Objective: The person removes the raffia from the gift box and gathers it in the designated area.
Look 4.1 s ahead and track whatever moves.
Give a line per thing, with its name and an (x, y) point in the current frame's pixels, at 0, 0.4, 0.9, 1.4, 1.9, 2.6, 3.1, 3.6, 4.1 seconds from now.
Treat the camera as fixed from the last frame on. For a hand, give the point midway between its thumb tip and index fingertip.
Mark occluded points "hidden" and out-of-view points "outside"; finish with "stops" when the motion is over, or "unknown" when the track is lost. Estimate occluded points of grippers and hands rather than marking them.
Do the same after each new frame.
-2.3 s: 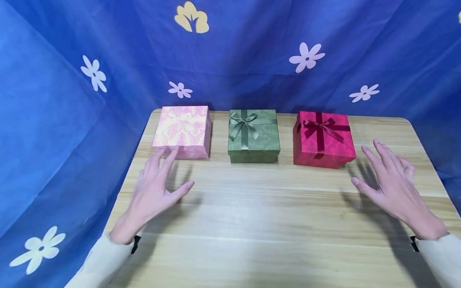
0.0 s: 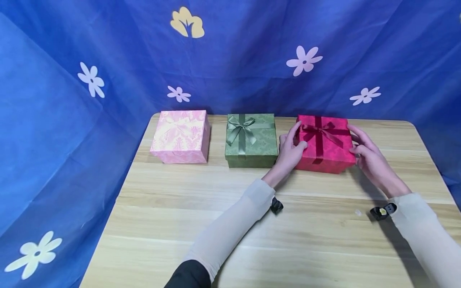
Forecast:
red gift box lid with bow: (326, 140) (326, 139) (329, 139) (332, 134) (336, 133) (338, 143) (340, 148) (349, 151) (357, 176)
left hand: (292, 132) (292, 131) (294, 130) (295, 125) (294, 125) (298, 142) (296, 146) (300, 151) (300, 165)
right hand: (338, 136) (338, 135) (341, 133) (347, 129) (357, 127) (355, 146) (358, 154) (361, 165) (375, 171)

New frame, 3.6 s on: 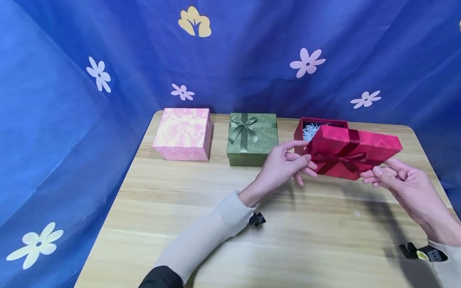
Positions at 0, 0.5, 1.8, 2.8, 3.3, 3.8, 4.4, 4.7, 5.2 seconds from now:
red gift box lid with bow: (349, 152) (356, 176) (326, 193) (325, 197) stops
left hand: (301, 151) (301, 164) (293, 191) (293, 189) (295, 157) (301, 141) (305, 137) stops
right hand: (360, 166) (374, 171) (344, 194) (342, 189) (343, 147) (317, 130) (299, 140) (292, 143) (292, 144)

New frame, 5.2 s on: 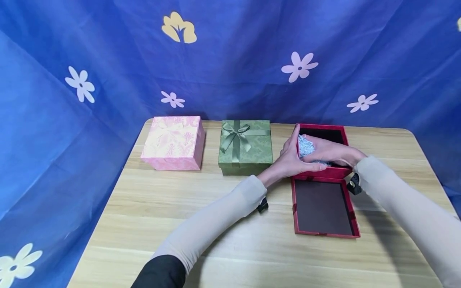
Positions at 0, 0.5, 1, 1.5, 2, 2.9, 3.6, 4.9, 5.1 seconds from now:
bunch of light blue raffia: (309, 149) (314, 148) (331, 142) (368, 123) (386, 133) (371, 142) stops
right hand: (288, 150) (294, 144) (318, 129) (354, 112) (369, 121) (363, 128) (367, 125) (336, 138) (321, 138)

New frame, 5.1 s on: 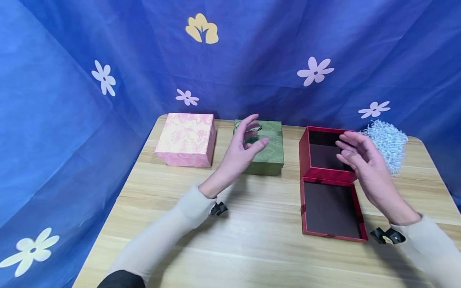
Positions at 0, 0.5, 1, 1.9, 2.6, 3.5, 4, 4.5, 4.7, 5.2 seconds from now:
green gift box lid with bow: (258, 143) (258, 143) (257, 144) (257, 143) (258, 134) (264, 150) (266, 151) (262, 168) (260, 182) (256, 193)
left hand: (252, 126) (229, 128) (224, 130) (226, 129) (221, 119) (222, 148) (223, 152) (213, 163) (216, 170) (218, 192)
right hand: (334, 141) (298, 137) (274, 138) (269, 136) (274, 128) (280, 154) (284, 157) (282, 174) (282, 177) (274, 197)

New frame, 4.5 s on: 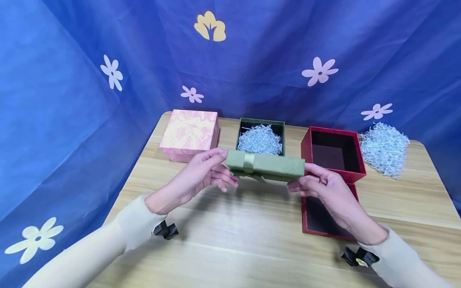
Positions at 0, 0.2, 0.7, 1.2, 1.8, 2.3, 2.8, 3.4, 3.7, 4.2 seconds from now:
green gift box lid with bow: (265, 166) (262, 179) (259, 190) (254, 193) stops
bunch of light blue raffia: (260, 142) (260, 142) (260, 142) (260, 142) (260, 142) (260, 142) (260, 142) (251, 144) (249, 142) (248, 142)
left hand: (218, 159) (220, 165) (221, 188) (216, 195) (218, 188) (219, 158) (231, 138) (236, 135) stops
right hand: (285, 172) (285, 175) (276, 194) (266, 200) (267, 193) (269, 156) (247, 130) (235, 137) (231, 140) (232, 140)

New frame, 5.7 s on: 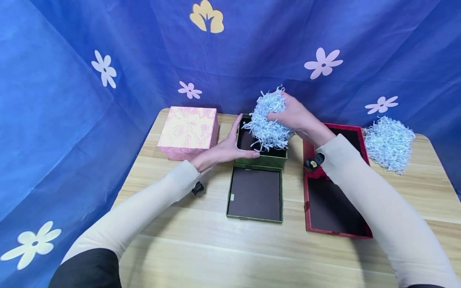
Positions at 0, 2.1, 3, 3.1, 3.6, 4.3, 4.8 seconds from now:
bunch of light blue raffia: (270, 121) hidden (397, 177) stops

